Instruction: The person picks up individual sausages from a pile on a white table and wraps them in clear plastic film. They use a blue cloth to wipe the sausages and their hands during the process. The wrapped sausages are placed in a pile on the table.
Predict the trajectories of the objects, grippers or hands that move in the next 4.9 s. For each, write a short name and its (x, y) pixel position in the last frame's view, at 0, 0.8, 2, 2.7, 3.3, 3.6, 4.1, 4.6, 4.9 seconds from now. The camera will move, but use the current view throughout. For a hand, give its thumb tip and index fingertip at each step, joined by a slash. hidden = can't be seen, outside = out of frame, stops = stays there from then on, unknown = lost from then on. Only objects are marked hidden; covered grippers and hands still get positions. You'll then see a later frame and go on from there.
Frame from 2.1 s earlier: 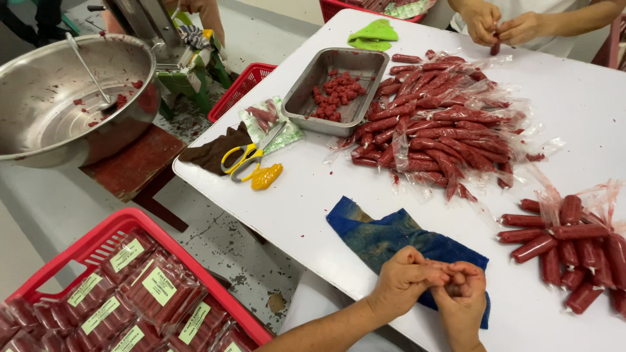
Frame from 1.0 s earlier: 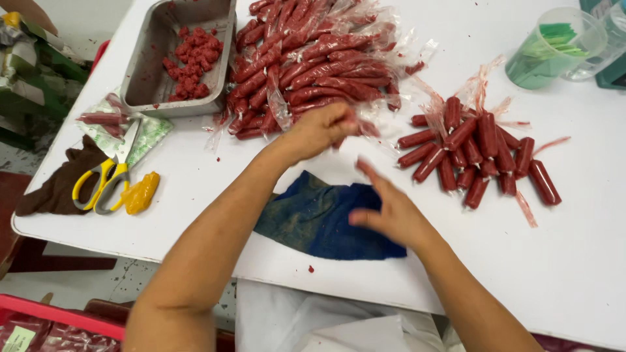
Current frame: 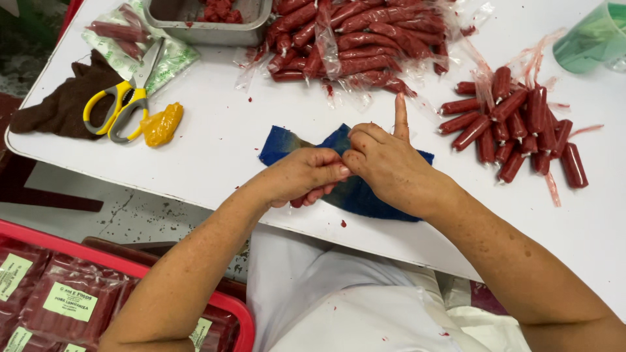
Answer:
red sausage in clear plastic casing: (315, 188) (279, 143) (340, 169) (388, 218) (355, 160) (367, 175) (390, 190) stops
left hand: (347, 170)/(335, 182) (300, 138)/(307, 102) (356, 158)/(373, 166) (356, 263)/(362, 270) (376, 184)/(374, 180) (365, 187)/(366, 192) (391, 202)/(373, 190) (382, 175)/(375, 178) (362, 157)/(363, 131)
right hand: (354, 160)/(359, 168) (300, 141)/(281, 117) (373, 167)/(360, 173) (388, 246)/(377, 258) (369, 169)/(367, 172) (376, 190)/(370, 196) (381, 191)/(377, 183) (364, 185)/(371, 173) (369, 180)/(365, 181)

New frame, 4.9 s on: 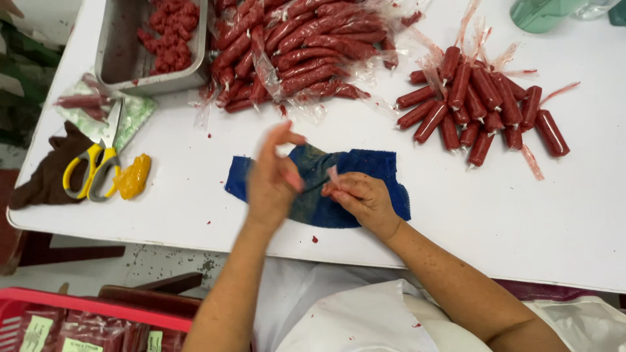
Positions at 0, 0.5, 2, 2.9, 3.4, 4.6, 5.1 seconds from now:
red sausage in clear plastic casing: (350, 196) (385, 180) (547, 46) stops
red sausage in clear plastic casing: hidden hidden (312, 184) (278, 203) (272, 214) (187, 155) (357, 213)
left hand: (297, 180)/(304, 150) (323, 126)/(328, 124) (315, 186)/(321, 191) (287, 192)/(298, 193) (302, 220)/(302, 206) (196, 132)/(210, 134) (253, 251)/(257, 227)
right hand: (332, 191)/(330, 192) (379, 150)/(373, 154) (348, 177)/(324, 141) (306, 183)/(310, 187) (272, 196)/(281, 196) (222, 143)/(219, 160) (331, 214)/(336, 222)

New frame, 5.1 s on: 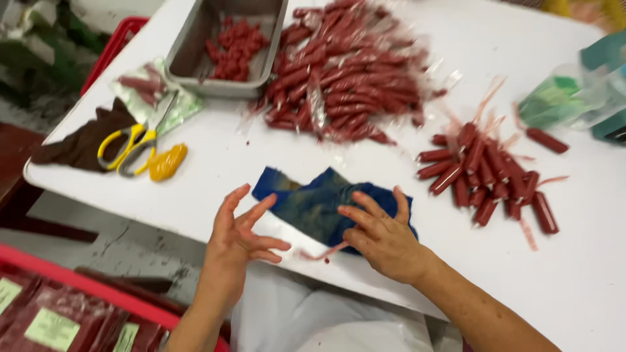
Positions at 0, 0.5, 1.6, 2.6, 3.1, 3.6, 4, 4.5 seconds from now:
red sausage in clear plastic casing: (370, 233) (364, 285) (371, 224) (376, 236) hidden hidden hidden hidden
red sausage in clear plastic casing: hidden hidden hidden hidden hidden hidden (347, 124) (312, 194)
left hand: (271, 245)/(277, 224) (318, 279)/(337, 279) (385, 257)/(369, 223) (353, 190)/(368, 187) (246, 78)/(240, 86) (335, 103)/(337, 88) (351, 137)/(338, 140) (313, 202)/(316, 197)
right hand: (346, 229)/(349, 237) (367, 282)/(360, 294) (383, 230)/(375, 235) (373, 206)/(363, 214) unknown

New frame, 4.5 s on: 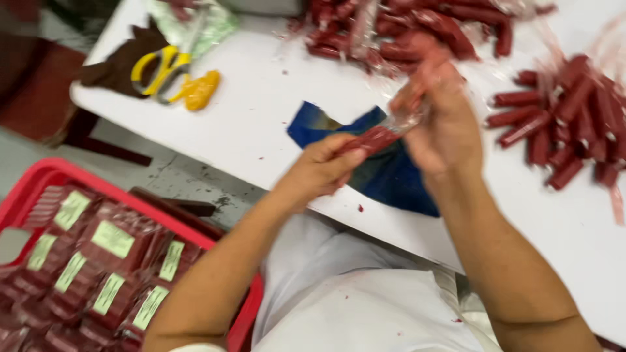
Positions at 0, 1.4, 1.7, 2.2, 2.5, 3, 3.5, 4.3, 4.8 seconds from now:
red sausage in clear plastic casing: (364, 145) (302, 135) (265, 129) (278, 63) (332, 156) (374, 199) (378, 201) (406, 176) (415, 171)
left hand: (364, 153)/(367, 148) (328, 156)/(337, 117) (297, 127)/(303, 140) (301, 68)/(318, 91) (339, 155)/(349, 164) (336, 234)/(336, 248) (404, 194)/(404, 209) (407, 190)/(396, 170) (393, 180)/(372, 142)
right hand: (427, 72)/(421, 45) (333, 128)/(329, 130) outside (322, 84)/(314, 101) (381, 156)/(375, 167) (351, 235)/(355, 237) (413, 181)/(413, 179) (399, 179)/(397, 186) (387, 170)/(401, 152)

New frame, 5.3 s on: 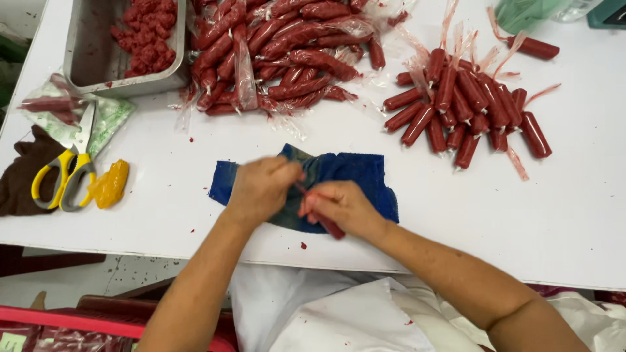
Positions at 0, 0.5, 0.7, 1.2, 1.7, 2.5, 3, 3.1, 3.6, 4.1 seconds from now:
red sausage in clear plastic casing: (327, 222) (455, 94) stops
red sausage in clear plastic casing: hidden (311, 90) (319, 172) (305, 196) (274, 195) (247, 198) (193, 218) (160, 194) (246, 202) (338, 220)
left hand: (299, 171)/(305, 178) (324, 100)/(320, 92) (338, 161)/(340, 160) (319, 200)/(312, 207) (290, 209)/(284, 190) (256, 215)/(268, 169) (193, 196)/(211, 199) (173, 171)/(185, 168) (261, 192)/(269, 201) (324, 266)/(329, 273)
right hand: (308, 204)/(306, 215) (378, 147)/(383, 132) (373, 100)/(352, 90) (317, 200)/(321, 181) (276, 192)/(287, 188) (265, 159)/(270, 157) (162, 27)/(153, 30) (168, 74)/(143, 85) (308, 194)/(307, 206) (339, 261)/(329, 264)

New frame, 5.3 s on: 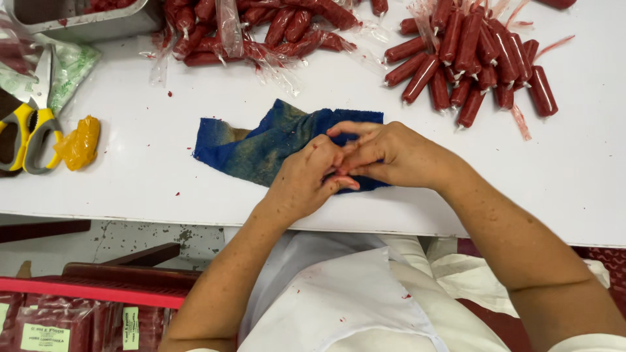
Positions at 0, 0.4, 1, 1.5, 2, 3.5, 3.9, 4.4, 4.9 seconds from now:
red sausage in clear plastic casing: (347, 161) (349, 153) (358, 153) (533, 12) stops
red sausage in clear plastic casing: (331, 10) (331, 10) (331, 10) (331, 3) (299, 149) (171, 167) (167, 100) (324, 178) (324, 194)
left hand: (357, 183)/(339, 164) (336, 158)/(319, 140) (304, 81)/(310, 85) (346, 22)/(336, 21) (322, 148)/(316, 159) (189, 141)/(205, 140) (164, 68)/(180, 72) (297, 219)/(315, 216) (345, 197)/(353, 196)
right hand: (346, 171)/(337, 173) (331, 153)/(339, 134) (355, 126)/(349, 138) (377, 101)/(376, 67) (332, 158)/(311, 101) outside (222, 94)/(226, 103) (314, 206)/(308, 202) (358, 178)/(360, 179)

